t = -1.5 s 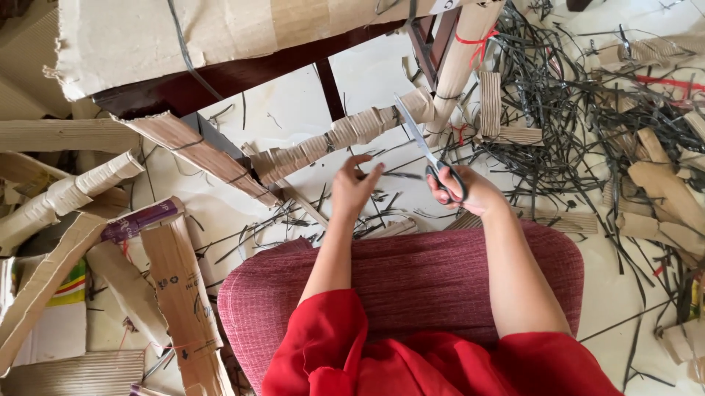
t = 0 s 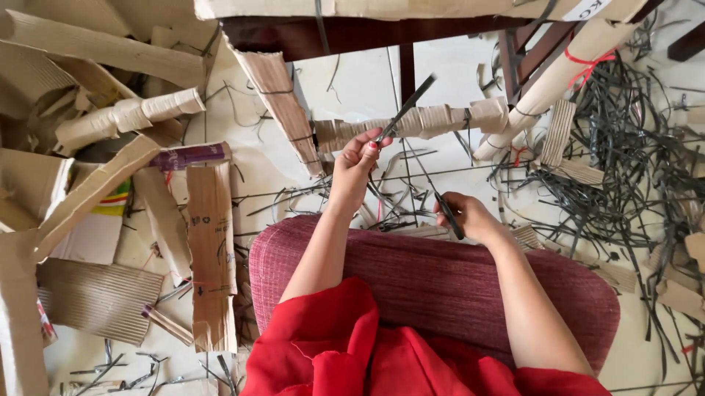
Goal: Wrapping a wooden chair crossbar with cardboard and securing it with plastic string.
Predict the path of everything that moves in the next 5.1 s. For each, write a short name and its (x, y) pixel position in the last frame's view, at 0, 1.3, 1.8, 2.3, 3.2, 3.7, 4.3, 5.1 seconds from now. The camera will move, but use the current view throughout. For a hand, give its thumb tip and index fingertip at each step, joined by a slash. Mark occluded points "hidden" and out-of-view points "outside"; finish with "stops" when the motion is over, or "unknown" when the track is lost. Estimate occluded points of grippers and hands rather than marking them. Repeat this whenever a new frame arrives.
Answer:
black-handled scissors: (442, 205) (410, 205) stops
black plastic string: (401, 111) (361, 142) (349, 155) (354, 153) (330, 151) (319, 136) (323, 119) (311, 103)
left hand: (374, 144)/(379, 129) (367, 164)/(369, 159) (359, 166)/(346, 165) (358, 162)/(364, 163) (331, 163)/(332, 162) (317, 148)/(319, 146) (316, 119)/(319, 119) (318, 130)/(287, 93)
right hand: (425, 222)/(434, 215) (349, 120)/(356, 107) (328, 137)/(347, 140) (339, 126)/(340, 124) (335, 134)/(341, 139) (326, 120)/(318, 121) (328, 119)/(319, 119) (319, 111)/(324, 106)

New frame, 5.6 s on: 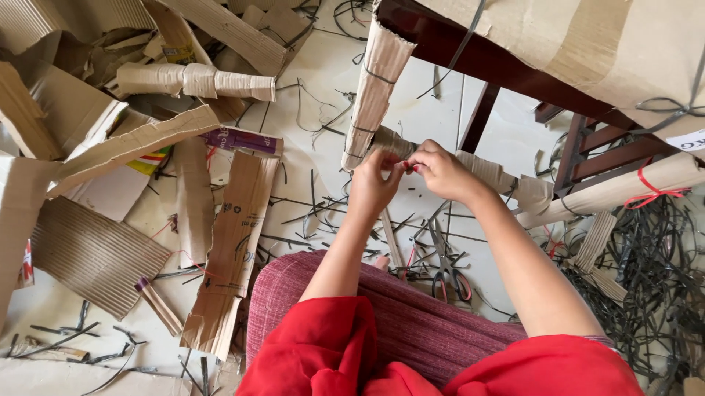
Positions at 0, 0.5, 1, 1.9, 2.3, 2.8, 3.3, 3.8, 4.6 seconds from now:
black plastic string: (404, 164) (402, 157) (401, 156) (408, 167) (412, 164) (397, 148) (402, 144) (399, 140) (400, 136)
left hand: (407, 165)/(397, 161) (397, 171)/(398, 166) (398, 169)/(395, 163) (406, 168)/(403, 166) (405, 158)/(399, 163) (392, 174)/(392, 174) (401, 177)/(404, 177) (399, 149)/(404, 148) (400, 146)/(398, 126)
right hand: (415, 167)/(412, 168) (410, 156)/(408, 151) (407, 150)/(403, 144) (416, 170)/(413, 170) (410, 166)/(406, 166) (405, 125)/(402, 117) (407, 117)/(416, 104) (404, 135)/(423, 147) (408, 130)/(406, 135)

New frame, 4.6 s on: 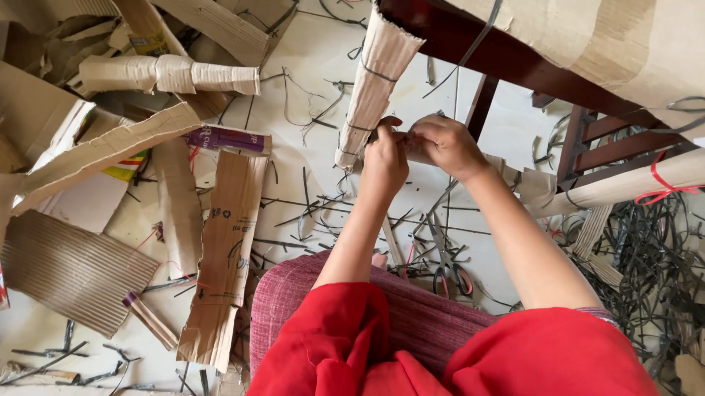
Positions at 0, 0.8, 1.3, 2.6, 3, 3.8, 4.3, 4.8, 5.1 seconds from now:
black-handled scissors: (445, 256) (445, 256) (445, 256) (448, 255) (454, 258) (457, 252) (455, 234) (435, 203) (434, 207)
black plastic string: (403, 136) (407, 141) (412, 141) (414, 146) (414, 146) (404, 150) stops
left hand: (402, 146)/(400, 125) (404, 151)/(401, 139) (408, 145)/(411, 145) (417, 278)/(413, 256) (422, 220)/(422, 195) (396, 170)/(398, 168) (399, 166)/(404, 167) (395, 165)/(401, 168) (391, 164)/(399, 169)
right hand: (412, 131)/(410, 136) (409, 152)/(409, 148) (413, 143)/(411, 141) (450, 280)/(455, 271) (452, 284)/(460, 279) (454, 262)/(461, 274) (456, 259)/(463, 261) (447, 209)/(439, 228) (440, 215)/(436, 233)

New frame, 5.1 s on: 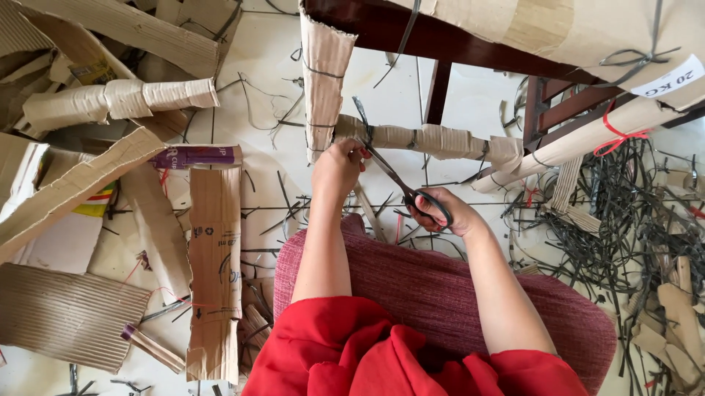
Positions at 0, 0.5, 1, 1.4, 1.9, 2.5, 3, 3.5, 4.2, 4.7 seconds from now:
black-handled scissors: (404, 189) (402, 195) (417, 203) (412, 203) (385, 196) (383, 190) (386, 181) (416, 190) (487, 235) (484, 236)
left hand: (357, 153)/(366, 157) (364, 153)/(374, 156) (379, 135)/(379, 111) (373, 136)/(375, 117) (364, 134)/(361, 129) (360, 139)/(354, 138) (359, 146)/(353, 145) (372, 151)/(370, 140) (449, 264)/(446, 256) (455, 264)/(447, 258)
right hand: (413, 195)/(413, 214) (407, 205)/(409, 226) (435, 218)/(413, 236) (434, 222)/(406, 241) (407, 204)/(375, 230) (401, 191)/(380, 219) (413, 185)/(377, 214) (427, 205)/(412, 224) (486, 255)/(497, 259) (535, 243)/(536, 241)

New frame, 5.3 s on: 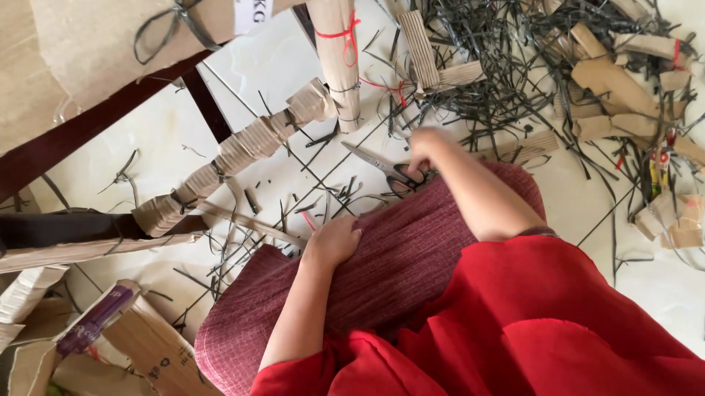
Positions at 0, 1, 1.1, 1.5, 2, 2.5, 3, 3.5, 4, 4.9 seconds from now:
black-handled scissors: (388, 168) (438, 107) (419, 107) (379, 85) (362, 71) (346, 45) (329, 19) (352, 101) (317, 224) (288, 188)
left hand: (360, 230)/(357, 224) (366, 233)/(360, 227) (357, 230)/(353, 227) (221, 186)/(234, 186) (206, 178)/(221, 174) (207, 164)/(206, 156) (212, 149)/(196, 133) (258, 151)/(238, 133) (242, 206)/(233, 190) (251, 227)/(249, 212)
right hand: (412, 174)/(420, 169) (423, 136)/(444, 138) (409, 141)/(431, 144) (355, 114)/(368, 105) (336, 91)/(348, 91) (321, 70)/(336, 70) (299, 48)/(319, 49) (335, 119)/(354, 130) (315, 246)/(326, 239) (299, 204)/(309, 191)

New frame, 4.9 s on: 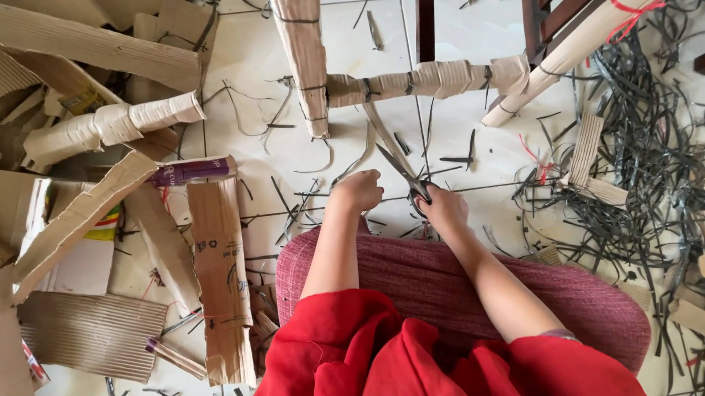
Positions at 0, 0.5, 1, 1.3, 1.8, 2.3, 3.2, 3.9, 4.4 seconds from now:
black-handled scissors: (412, 181) (406, 193) (397, 185) (394, 202) hidden hidden hidden hidden hidden
thin dark plastic string: (360, 155) (362, 153) (359, 155) (361, 149) (380, 190) (398, 230) (253, 242) (265, 186) (275, 133)
long folded cardboard strip: (97, 47) (97, 47) (97, 47) (97, 47) (97, 47) (97, 47) (97, 47) (75, 56) outside
left hand: (378, 190)/(376, 178) (332, 185)/(339, 169) (336, 176)/(343, 164) (339, 176)/(345, 162) (346, 180)/(351, 166) (372, 222)/(377, 202) (229, 303)/(217, 285) (233, 286)/(227, 279) (246, 265)/(228, 239)
right hand: (418, 201)/(428, 196) (413, 211)/(423, 208) (398, 203)/(411, 208) (405, 227)/(412, 218) (362, 170)/(362, 160) (420, 225)/(426, 213) (213, 224)/(209, 219) (165, 104)/(164, 88) (263, 94)/(236, 92)

